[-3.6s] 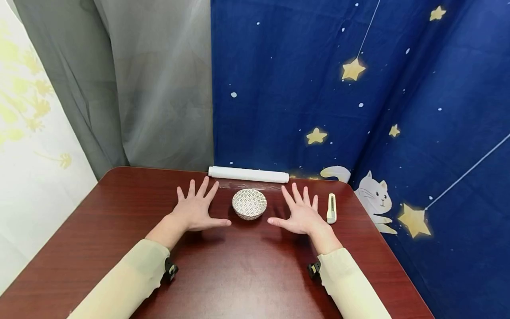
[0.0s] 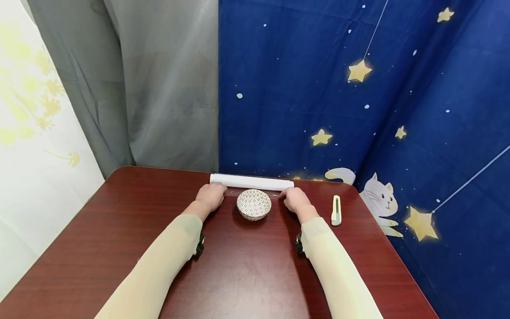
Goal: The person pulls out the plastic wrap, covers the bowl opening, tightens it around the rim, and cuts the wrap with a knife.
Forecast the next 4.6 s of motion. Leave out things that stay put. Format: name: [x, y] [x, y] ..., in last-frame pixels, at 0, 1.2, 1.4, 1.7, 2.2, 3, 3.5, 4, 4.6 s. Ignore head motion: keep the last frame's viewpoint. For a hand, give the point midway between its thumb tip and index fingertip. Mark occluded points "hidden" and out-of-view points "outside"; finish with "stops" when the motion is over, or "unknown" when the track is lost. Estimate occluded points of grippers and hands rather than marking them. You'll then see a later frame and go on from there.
left hand: [218, 196] [221, 189] [223, 190] [221, 186] [221, 177] [220, 165] [222, 160] [223, 156] [223, 155]
right hand: [279, 200] [278, 196] [279, 197] [279, 191] [280, 182] [285, 172] [289, 167] [292, 164] [296, 165]

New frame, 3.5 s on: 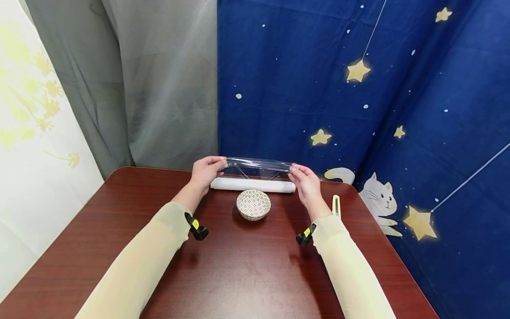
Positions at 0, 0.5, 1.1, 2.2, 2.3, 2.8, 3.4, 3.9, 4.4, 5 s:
left hand: [221, 161] [223, 156] [222, 156] [219, 172] [220, 172] [215, 183] [212, 210] [210, 217] [209, 225] [209, 225]
right hand: [288, 168] [291, 164] [295, 165] [300, 180] [301, 181] [299, 195] [294, 218] [290, 230] [285, 236] [282, 231]

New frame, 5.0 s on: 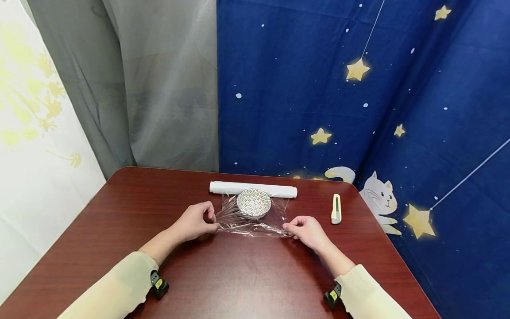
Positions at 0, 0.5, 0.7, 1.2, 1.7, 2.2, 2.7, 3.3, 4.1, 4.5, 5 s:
left hand: [209, 223] [221, 220] [224, 219] [227, 218] [228, 217] [230, 205] [230, 201] [231, 204] [238, 213] [235, 207] [233, 208]
right hand: [282, 229] [276, 228] [274, 228] [272, 227] [270, 222] [265, 206] [265, 202] [263, 205] [259, 212] [261, 211] [264, 207]

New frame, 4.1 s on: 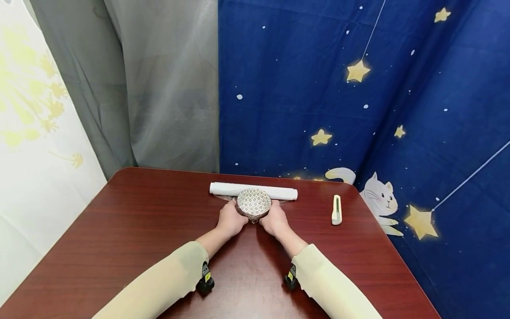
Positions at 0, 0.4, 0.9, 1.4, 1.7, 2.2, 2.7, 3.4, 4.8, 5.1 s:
white roll of plastic wrap: [253, 189] [253, 189] [253, 189] [253, 189] [253, 189] [253, 189] [253, 189] [253, 189] [261, 191] [265, 191]
left hand: [239, 213] [236, 207] [233, 208] [233, 207] [237, 210] [236, 211] [243, 211] [248, 210] stops
right hand: [260, 212] [262, 211] [265, 207] [264, 207] [263, 207] [263, 208] [263, 208] [264, 212] [278, 194] [283, 196]

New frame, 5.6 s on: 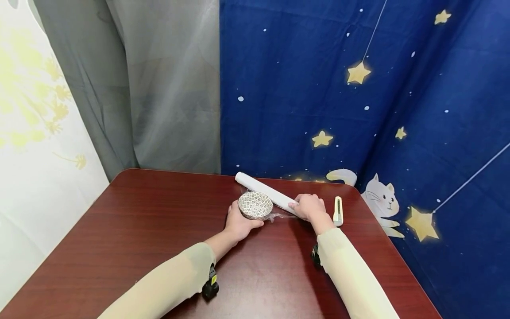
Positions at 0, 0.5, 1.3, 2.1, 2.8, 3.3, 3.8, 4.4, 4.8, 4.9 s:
white roll of plastic wrap: [273, 195] [277, 202] [278, 213] [278, 212] [280, 213] stops
small patterned bowl: [255, 206] [251, 203] [248, 202] stops
left hand: [248, 211] [241, 209] [236, 205] [238, 204] [239, 206] stops
right hand: [288, 205] [286, 217] [275, 234] [274, 234] [277, 234] [278, 234] [280, 228] [271, 210] stops

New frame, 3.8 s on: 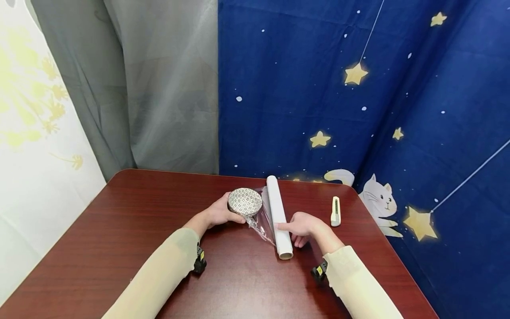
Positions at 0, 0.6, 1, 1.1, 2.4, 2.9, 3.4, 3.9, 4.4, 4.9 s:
white roll of plastic wrap: [278, 213] [280, 214] [281, 213] [282, 214] [292, 215] [295, 215] [301, 215] [305, 215] [310, 215] [313, 216]
right hand: [278, 229] [269, 211] [271, 210] [272, 210] [287, 214] [289, 209] [294, 212] [300, 209] [306, 211] [312, 211]

